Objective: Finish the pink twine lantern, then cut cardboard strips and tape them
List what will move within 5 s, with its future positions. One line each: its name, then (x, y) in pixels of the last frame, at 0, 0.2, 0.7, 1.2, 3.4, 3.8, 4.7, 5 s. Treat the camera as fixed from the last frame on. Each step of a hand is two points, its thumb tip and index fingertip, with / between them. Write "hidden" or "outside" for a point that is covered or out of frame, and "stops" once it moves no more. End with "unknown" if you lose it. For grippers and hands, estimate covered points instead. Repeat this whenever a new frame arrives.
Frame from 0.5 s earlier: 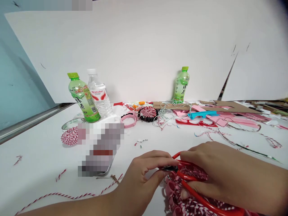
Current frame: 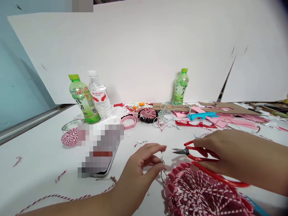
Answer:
red-handled scissors: (202, 161) (196, 145) (190, 144) (190, 158) (195, 166) (195, 166) (201, 173) (201, 170)
left hand: (164, 163)/(168, 148) (163, 164)/(153, 136) (164, 166)/(151, 139) (171, 171)/(163, 153) (164, 159)/(168, 155) (164, 161)/(172, 159) (163, 161)/(172, 157) (162, 158)/(170, 154)
right hand: (194, 156)/(203, 161) (195, 144)/(202, 151) (191, 145)/(190, 149) (174, 156)/(173, 160) (189, 168)/(198, 173) (189, 166)/(202, 172) (187, 172)/(203, 178) (188, 168)/(201, 173)

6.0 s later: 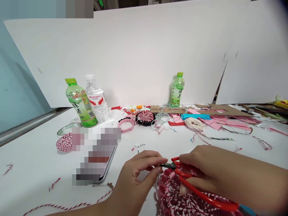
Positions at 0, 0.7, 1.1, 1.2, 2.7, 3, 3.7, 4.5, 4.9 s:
red-handled scissors: (191, 179) (197, 167) (188, 172) (188, 174) (195, 156) (195, 156) (197, 160) (200, 166) (205, 143)
pink twine lantern: (191, 199) (192, 184) (183, 190) (182, 192) (191, 184) (191, 185) (192, 182) (195, 192) (192, 189)
bundle of cream cord: (195, 125) (195, 125) (195, 125) (195, 125) (193, 119) (212, 125) outside outside hidden
left hand: (159, 168)/(171, 163) (161, 163)/(168, 158) (160, 165)/(170, 160) (160, 165)/(170, 159) (153, 159)/(159, 155) (152, 160)/(159, 156) (160, 160)/(165, 162) (158, 162)/(164, 160) (157, 159)/(162, 156)
right hand: (184, 175)/(195, 180) (191, 167)/(199, 169) (182, 173)/(191, 175) (182, 172)/(191, 176) (193, 118)/(196, 117) unknown

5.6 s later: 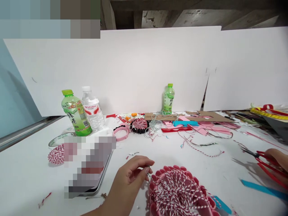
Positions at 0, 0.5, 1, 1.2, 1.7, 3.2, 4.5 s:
red-handled scissors: hidden hidden (190, 189) (185, 186) (182, 167) (178, 160) (177, 186)
pink twine lantern: (179, 192) (180, 201) (178, 204) (182, 206) (184, 203) (179, 189) (173, 201)
left hand: (149, 168)/(155, 167) (150, 171)/(156, 169) (150, 173)/(156, 169) (151, 174)/(157, 170) (151, 173)/(160, 172) (147, 169)/(156, 168) (148, 172)/(160, 170)

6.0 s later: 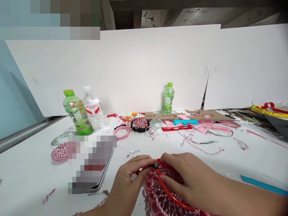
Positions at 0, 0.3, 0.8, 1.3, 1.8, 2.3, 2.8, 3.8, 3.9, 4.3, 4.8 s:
red-handled scissors: (169, 180) (169, 180) (170, 172) (178, 153) (174, 160) (174, 160) (172, 160) (179, 171) (179, 171) (179, 171) (177, 174)
pink twine lantern: (167, 197) (167, 197) (170, 193) (172, 185) (171, 188) (173, 186) (172, 187) (172, 190) stops
left hand: (149, 167)/(159, 162) (149, 167)/(159, 162) (149, 164)/(156, 158) (147, 162)/(146, 146) (147, 157)/(131, 138) (146, 156)/(139, 144) (149, 160)/(147, 156) (150, 164)/(154, 164) (150, 164)/(155, 163) (149, 165)/(155, 162) (152, 169)/(161, 166)
right hand: (163, 175)/(168, 177) (163, 175)/(169, 177) (164, 172)/(166, 171) (172, 153)/(173, 151) (164, 162)/(165, 157) (166, 160)/(167, 157) (164, 159)/(164, 159) (177, 171)/(175, 172) (178, 171)/(175, 173) (178, 170)/(176, 173) (171, 174)/(176, 179)

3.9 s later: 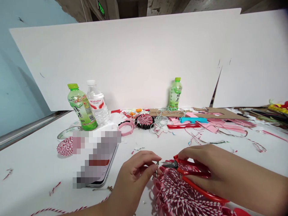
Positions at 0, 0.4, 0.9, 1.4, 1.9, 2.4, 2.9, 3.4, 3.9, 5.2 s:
red-handled scissors: (190, 172) (190, 173) (188, 176) (183, 181) (184, 177) (188, 162) (195, 143) (195, 142) (199, 140) (199, 146)
pink twine lantern: (184, 195) (184, 195) (183, 197) (178, 200) (179, 198) (186, 191) (190, 176) (178, 171) (180, 169) (179, 174)
left hand: (157, 164)/(163, 163) (156, 165)/(163, 162) (160, 169)/(171, 167) (157, 170)/(169, 167) (159, 167)/(168, 160) (154, 161)/(158, 149) (137, 151)/(146, 139) (160, 148)/(160, 146) (162, 150)/(161, 153) (153, 157)/(155, 162)
right hand: (189, 173)/(185, 174) (188, 172)/(187, 175) (181, 176)/(187, 181) (177, 179)/(183, 184) (177, 175)/(180, 174) (184, 172)/(183, 162) (191, 154)/(184, 140) (184, 147)/(183, 134) (191, 157)/(188, 138) (189, 160)/(194, 142)

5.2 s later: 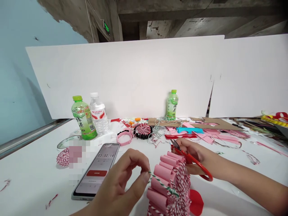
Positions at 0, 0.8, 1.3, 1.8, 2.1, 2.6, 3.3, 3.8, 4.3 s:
red-handled scissors: (190, 159) (188, 161) (192, 165) (235, 182) (216, 176) (189, 147) (198, 162) (212, 187) (202, 194)
pink twine lantern: (171, 186) (168, 188) (164, 198) outside (190, 205) (161, 155) (150, 145) stops
left hand: (148, 169)/(148, 174) (149, 166)/(151, 174) (135, 146)/(140, 145) (148, 129)/(148, 128) (155, 151)/(154, 153) (147, 137)/(146, 133) (140, 132)/(138, 128) (140, 133)/(138, 129) (155, 147)/(153, 144)
right hand: (181, 172)/(186, 155) (178, 175)/(182, 159) (175, 176)/(180, 161) (208, 196)/(212, 172) (192, 177)/(202, 171) (179, 145)/(178, 143) (191, 161)/(193, 161) (212, 186)/(212, 189) (205, 201)/(200, 201)

